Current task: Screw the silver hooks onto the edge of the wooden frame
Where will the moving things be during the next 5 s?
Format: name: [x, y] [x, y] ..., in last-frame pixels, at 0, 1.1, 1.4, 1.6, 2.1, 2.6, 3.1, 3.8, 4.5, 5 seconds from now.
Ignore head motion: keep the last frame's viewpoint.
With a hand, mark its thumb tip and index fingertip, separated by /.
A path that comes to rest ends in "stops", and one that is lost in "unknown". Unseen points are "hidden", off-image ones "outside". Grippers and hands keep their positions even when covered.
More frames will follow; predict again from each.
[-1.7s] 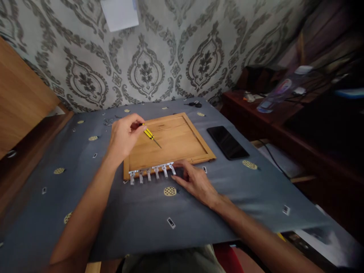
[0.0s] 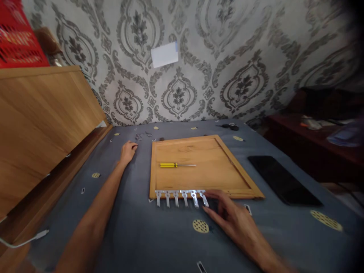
left hand: [138, 144]/[137, 140] [197, 183]/[198, 190] [197, 187]/[197, 193] [196, 188]/[197, 194] [198, 190]/[198, 195] [201, 190]/[199, 192] [205, 190]/[202, 191] [208, 192]/[201, 190] [203, 183]/[200, 186] [207, 200]/[207, 195]

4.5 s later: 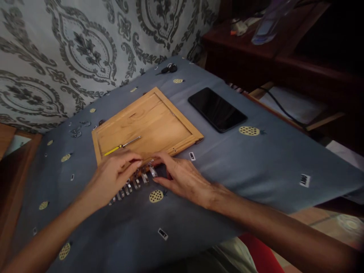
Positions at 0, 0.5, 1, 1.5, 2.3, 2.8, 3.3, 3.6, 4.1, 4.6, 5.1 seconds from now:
yellow and black screwdriver: [121, 146] [121, 146] [121, 146] [121, 146] [121, 146] [121, 146] [121, 147] [119, 147] [113, 164] [116, 169] [121, 166]
left hand: [140, 161]/[142, 163] [150, 176]/[151, 168] [152, 174]/[152, 170] [151, 175]/[151, 170] [150, 171]/[151, 169] [149, 170]/[152, 168] [113, 151]/[114, 146] [110, 154]/[112, 152] [94, 160]/[95, 158] [94, 162]/[105, 159] [102, 161]/[109, 158]

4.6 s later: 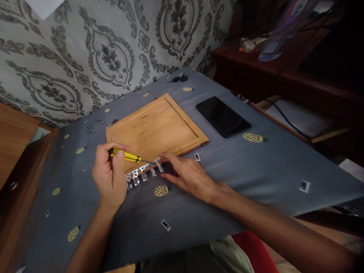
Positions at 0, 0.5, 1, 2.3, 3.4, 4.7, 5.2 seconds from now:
yellow and black screwdriver: [134, 158] [138, 156] [139, 154] [141, 155] [144, 153] [148, 154] [141, 157]
left hand: [119, 148]/[125, 148] [124, 148]/[128, 147] [128, 145]/[131, 146] [130, 144]/[133, 144] [131, 145]/[130, 139] [143, 145]/[140, 138] [136, 145]/[136, 143]

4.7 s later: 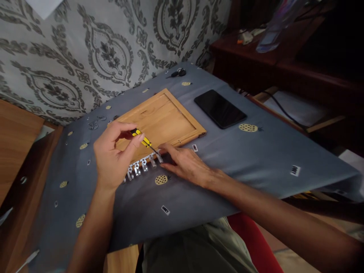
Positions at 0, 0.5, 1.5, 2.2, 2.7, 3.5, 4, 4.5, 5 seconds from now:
yellow and black screwdriver: [147, 142] [142, 144] stops

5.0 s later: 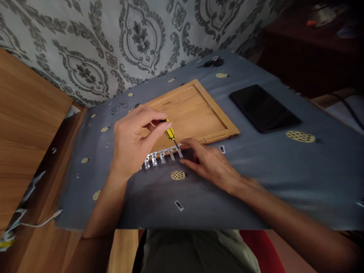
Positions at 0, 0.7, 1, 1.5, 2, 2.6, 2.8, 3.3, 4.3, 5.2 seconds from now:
yellow and black screwdriver: [171, 134] [172, 135] [172, 134] [180, 133] [183, 133] [180, 132] [181, 131] [182, 131] [179, 129] [167, 120]
left hand: [168, 124]/[171, 120] [169, 124]/[171, 122] [167, 123]/[173, 120] [173, 123]/[179, 118] [178, 122]/[182, 117] [172, 124]/[179, 115] [171, 123]/[178, 115] [172, 121]/[176, 113] [173, 121]/[175, 110] [169, 121]/[173, 118]

